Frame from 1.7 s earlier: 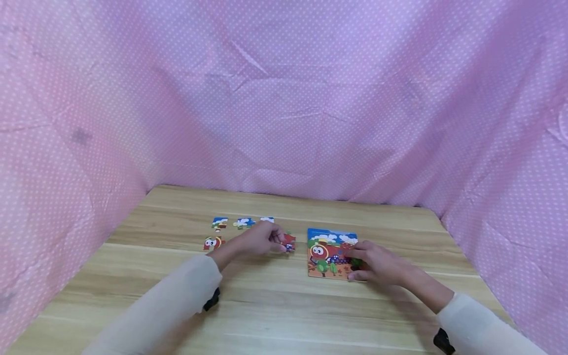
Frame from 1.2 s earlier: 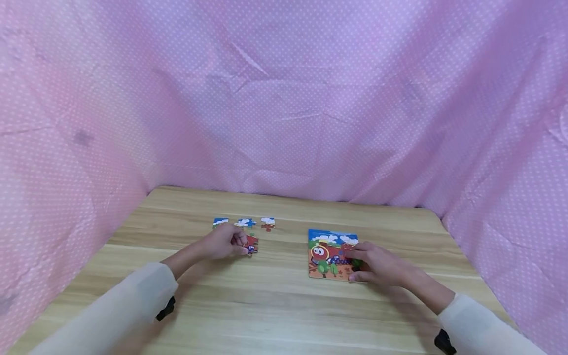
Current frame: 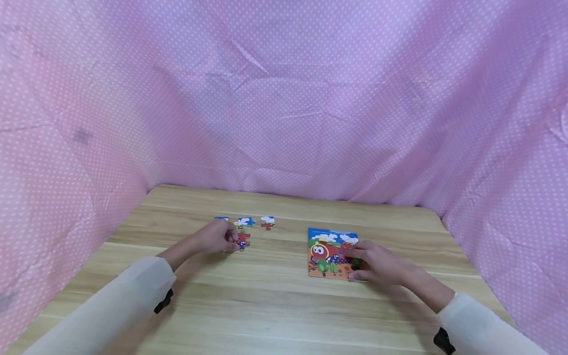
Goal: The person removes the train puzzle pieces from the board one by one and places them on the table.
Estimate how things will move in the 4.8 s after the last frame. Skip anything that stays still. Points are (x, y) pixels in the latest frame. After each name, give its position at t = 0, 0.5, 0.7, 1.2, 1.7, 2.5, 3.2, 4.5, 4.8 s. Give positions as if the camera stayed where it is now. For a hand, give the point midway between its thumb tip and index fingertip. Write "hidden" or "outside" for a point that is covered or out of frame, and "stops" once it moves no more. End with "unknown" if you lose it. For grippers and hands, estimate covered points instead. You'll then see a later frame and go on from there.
red puzzle piece with green edge: (350, 250) (350, 250) (350, 250) (350, 250) (350, 250) (350, 250) (349, 252) (341, 242) (316, 232)
left hand: (233, 248) (239, 244) (255, 241) (308, 250) (335, 256) (343, 260) (343, 258) (331, 244) (305, 233)

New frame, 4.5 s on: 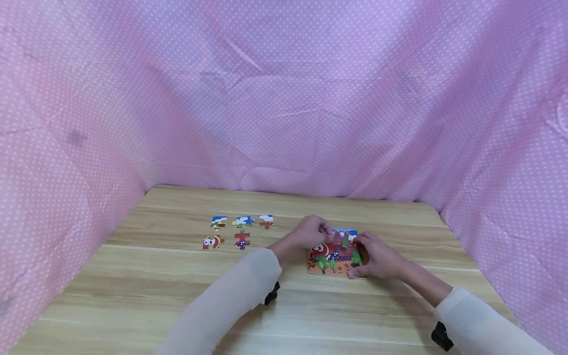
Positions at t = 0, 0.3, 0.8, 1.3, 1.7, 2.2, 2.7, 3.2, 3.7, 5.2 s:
red puzzle piece with green edge: (339, 240) (314, 230) (277, 223) (265, 237) stops
left hand: (329, 241) (304, 231) (264, 224) (250, 240) (252, 239) (252, 240) (264, 238) (308, 258) (321, 264) (313, 262)
right hand: (350, 258) (350, 258) (350, 258) (350, 259) (350, 259) (349, 258) (349, 258) (349, 258) (348, 256) (334, 273)

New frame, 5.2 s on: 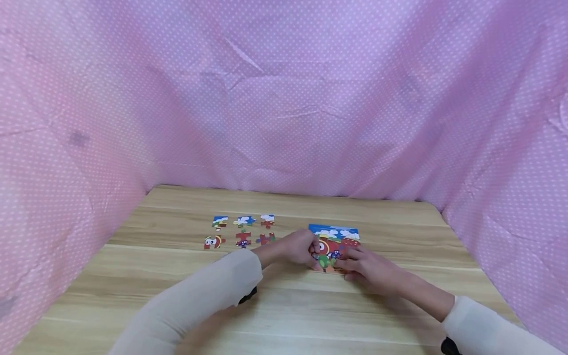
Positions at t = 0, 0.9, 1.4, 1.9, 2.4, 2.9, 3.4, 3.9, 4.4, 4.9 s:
corner puzzle piece with green tree: (323, 260) (320, 256) (286, 254) (242, 254) (210, 257) (209, 262) stops
left hand: (317, 265) (312, 254) (280, 250) (231, 249) (201, 252) (199, 260) (216, 245) (261, 243) (295, 246) (322, 254)

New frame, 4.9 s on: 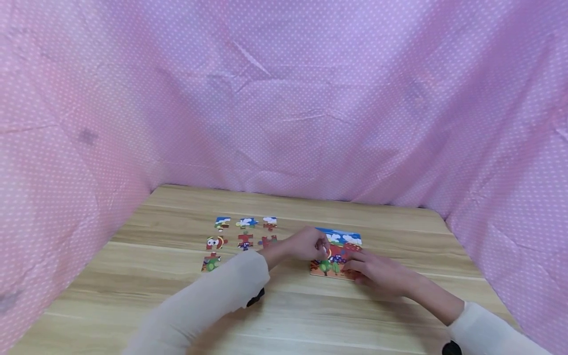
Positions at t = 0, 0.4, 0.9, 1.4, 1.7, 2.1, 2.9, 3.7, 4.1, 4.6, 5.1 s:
orange and green puzzle piece: (337, 268) (337, 268) (337, 268) (337, 268) (340, 269) (337, 265) (279, 246) (237, 255) (238, 260) stops
left hand: (325, 258) (336, 269) (335, 270) (334, 270) (334, 269) (331, 258) (274, 240) (231, 250) (232, 256) stops

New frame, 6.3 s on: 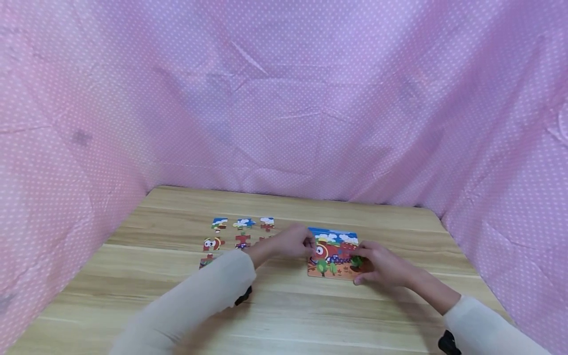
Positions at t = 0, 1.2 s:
left hand: (313, 257) (348, 270)

